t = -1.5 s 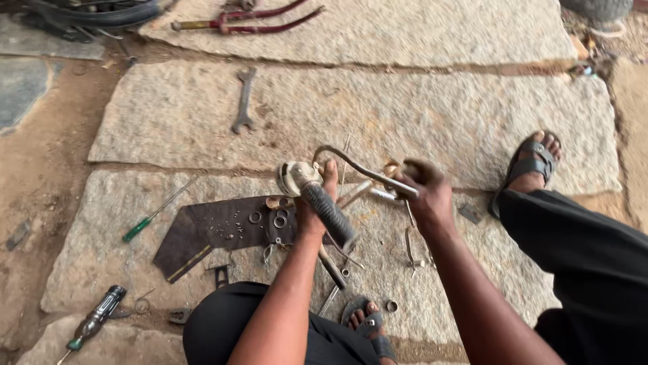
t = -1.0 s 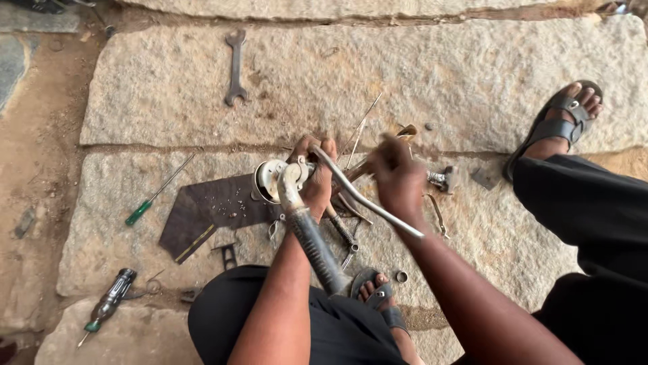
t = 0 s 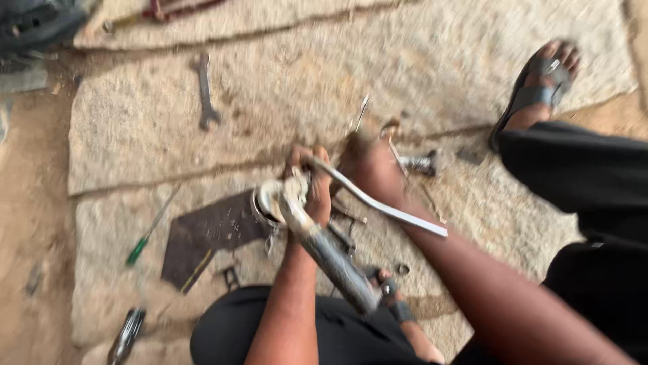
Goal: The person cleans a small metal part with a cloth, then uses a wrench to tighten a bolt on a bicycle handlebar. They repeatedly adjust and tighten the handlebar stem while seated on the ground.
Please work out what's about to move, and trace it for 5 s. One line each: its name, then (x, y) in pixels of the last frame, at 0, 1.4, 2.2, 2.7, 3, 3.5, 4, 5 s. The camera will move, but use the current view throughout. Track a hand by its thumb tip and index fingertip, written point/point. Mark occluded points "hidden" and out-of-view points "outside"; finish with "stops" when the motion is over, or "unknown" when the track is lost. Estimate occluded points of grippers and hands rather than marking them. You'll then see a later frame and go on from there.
bicycle handlebar with stem, bell and brake levers: (306, 211) (297, 200) (293, 200) (297, 193) (294, 189) (299, 200) (300, 199) (298, 189)
left hand: (327, 144)/(319, 156) (319, 141)/(311, 163) (317, 145)/(319, 139) (317, 137)/(308, 154) (312, 138)/(308, 154) (296, 144)/(304, 148) (327, 134)/(322, 149) (318, 132)/(313, 148)
right hand: (347, 149)/(348, 146) (358, 147)/(365, 138) (373, 152)/(374, 146) (360, 164)/(362, 154) (349, 163)/(356, 147) (361, 147)/(361, 141) (359, 132)/(356, 137) (349, 161)/(353, 147)

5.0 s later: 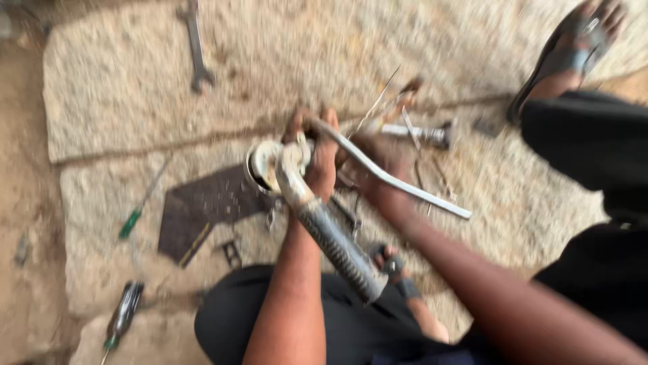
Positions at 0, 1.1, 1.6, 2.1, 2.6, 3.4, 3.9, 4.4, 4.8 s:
bicycle handlebar with stem, bell and brake levers: (306, 185) (303, 192) (301, 200) (299, 185) (297, 186) (302, 181) (302, 186) (298, 180) (297, 190)
small piece of emery cloth: hidden hidden hidden (380, 144) (341, 176) (391, 126) (360, 164) (344, 171) (345, 176)
left hand: (327, 122)/(322, 140) (323, 135)/(322, 154) (326, 131)/(324, 147) (316, 130)/(314, 151) (317, 133)/(314, 146) (316, 139)/(313, 152) (323, 132)/(318, 144) (314, 127)/(312, 147) (312, 133)/(308, 144)
right hand: (360, 152)/(364, 137) (379, 129)/(376, 132) (369, 158)/(378, 157) (368, 160)/(369, 155) (375, 158)/(362, 161) (392, 139)/(380, 139) (382, 143)/(370, 143) (384, 141)/(369, 145) (360, 167)/(353, 166)

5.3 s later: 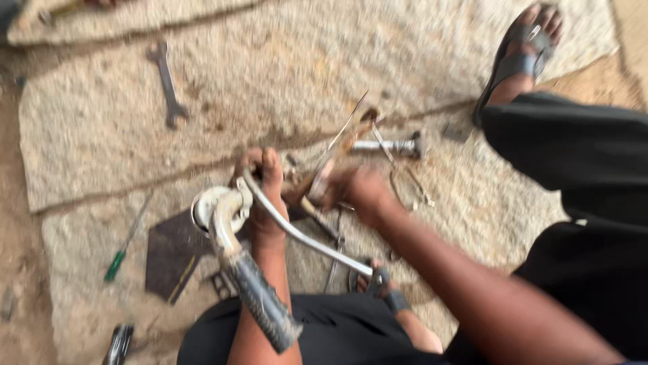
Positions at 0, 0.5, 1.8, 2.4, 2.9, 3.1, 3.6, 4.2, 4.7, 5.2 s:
bicycle handlebar with stem, bell and brake levers: (263, 203) (269, 195) (267, 199) (274, 198) (281, 210) (281, 200) (289, 203) (284, 208) (287, 206) (284, 213)
small piece of emery cloth: (319, 182) (356, 138) (313, 190) (344, 161) (312, 193) (316, 184) (365, 119) (356, 129) (352, 141) (334, 186)
left hand: (272, 153)/(270, 166) (272, 155)/(273, 167) (272, 147)/(271, 161) (286, 155)/(276, 160) (220, 168)/(246, 183) (222, 168)/(247, 183) (223, 173)/(249, 192) (217, 175)/(245, 192) (204, 173)/(241, 189) (203, 168)/(240, 185)
right hand: (344, 154)/(336, 161) (356, 145)/(349, 151) (341, 161)/(333, 163) (355, 157)/(341, 164) (327, 177)/(321, 179) (327, 165)/(324, 164) (366, 126)/(357, 128) (362, 151)/(347, 143) (358, 136)/(348, 143) (355, 162)/(352, 162)

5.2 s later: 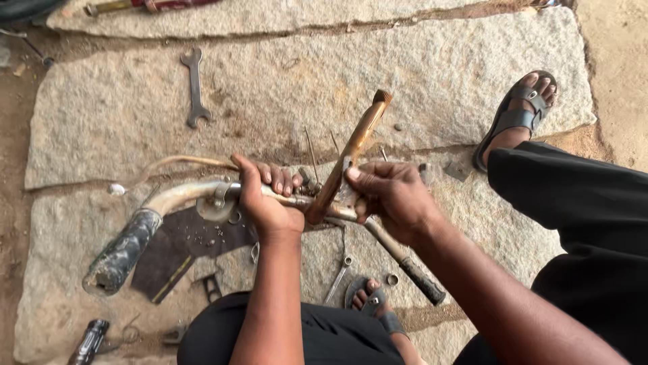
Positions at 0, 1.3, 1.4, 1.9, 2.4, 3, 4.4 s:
bicycle handlebar with stem, bell and brake levers: (302, 203) (301, 188) (301, 191) (302, 196) (301, 202) (302, 200) (297, 187)
small piece of emery cloth: (348, 185) (342, 194) (342, 196) (372, 164) (357, 153) (350, 173) hidden
left hand: (233, 149)/(263, 171) (224, 153)/(257, 173) (223, 151)/(257, 171) (222, 151)/(257, 172) (245, 139)/(268, 157) (239, 134)/(269, 145) (326, 147)/(293, 128)
right hand: (371, 165)/(367, 165) (347, 182)/(342, 191) (342, 181)/(340, 195) (367, 171)/(364, 152) (350, 147)/(355, 135) (358, 167)/(345, 149) (339, 158)/(345, 155)

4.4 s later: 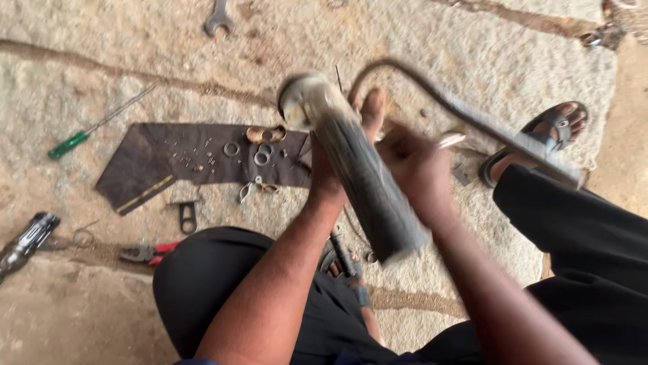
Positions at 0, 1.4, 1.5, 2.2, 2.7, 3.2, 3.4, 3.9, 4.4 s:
bicycle handlebar with stem, bell and brake levers: (342, 157) (349, 146) (353, 149) (353, 151) (350, 158) (342, 164) stops
left hand: (386, 125)/(366, 92) (377, 109)/(363, 94) (378, 115)/(354, 102) (371, 130)/(355, 110) (371, 130)/(369, 96) (362, 122)/(357, 118) (368, 142)/(366, 124) (370, 135)/(376, 98) (363, 133)/(358, 133)
right hand: (387, 141)/(393, 141) (374, 171)/(401, 143) (387, 169)/(405, 136) (380, 162)/(403, 139) (370, 176)/(403, 156) (380, 167)/(395, 170) (379, 170)/(392, 169) (379, 175)/(387, 171) (367, 181)/(381, 175)

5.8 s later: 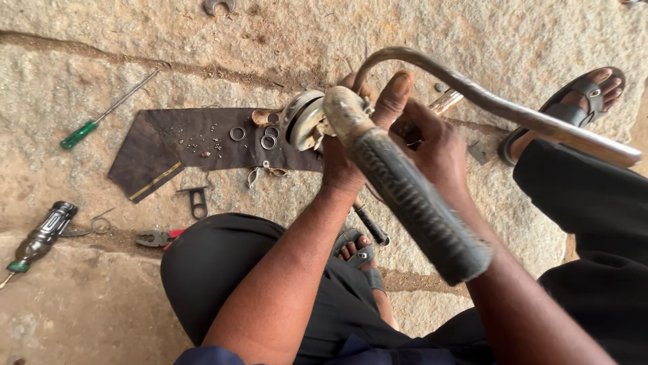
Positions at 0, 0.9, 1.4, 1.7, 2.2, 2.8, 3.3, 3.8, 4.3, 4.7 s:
bicycle handlebar with stem, bell and brake levers: (364, 144) (367, 132) (369, 121) (371, 121) (363, 122) (356, 129) (344, 152) (353, 148) (349, 153) (348, 147)
small piece of emery cloth: hidden hidden hidden hidden hidden hidden (390, 134) (376, 150) (375, 146) (396, 114)
left hand: (392, 106)/(374, 93) (380, 122)/(380, 106) (380, 117)/(377, 103) (382, 116)/(375, 105) (378, 119)/(369, 118) (370, 107)/(370, 75) (313, 50)/(314, 63) (328, 71)/(318, 48) (326, 66)/(314, 44) (323, 66)/(313, 42)
right hand: (391, 138)/(399, 123) (387, 137)/(400, 116) (390, 130)/(400, 109) (389, 125)/(401, 103) (375, 132)/(388, 119) (377, 147)/(383, 130) (394, 127)/(402, 107) (377, 145)/(379, 127) (376, 145)/(370, 146) (385, 125)/(390, 102)

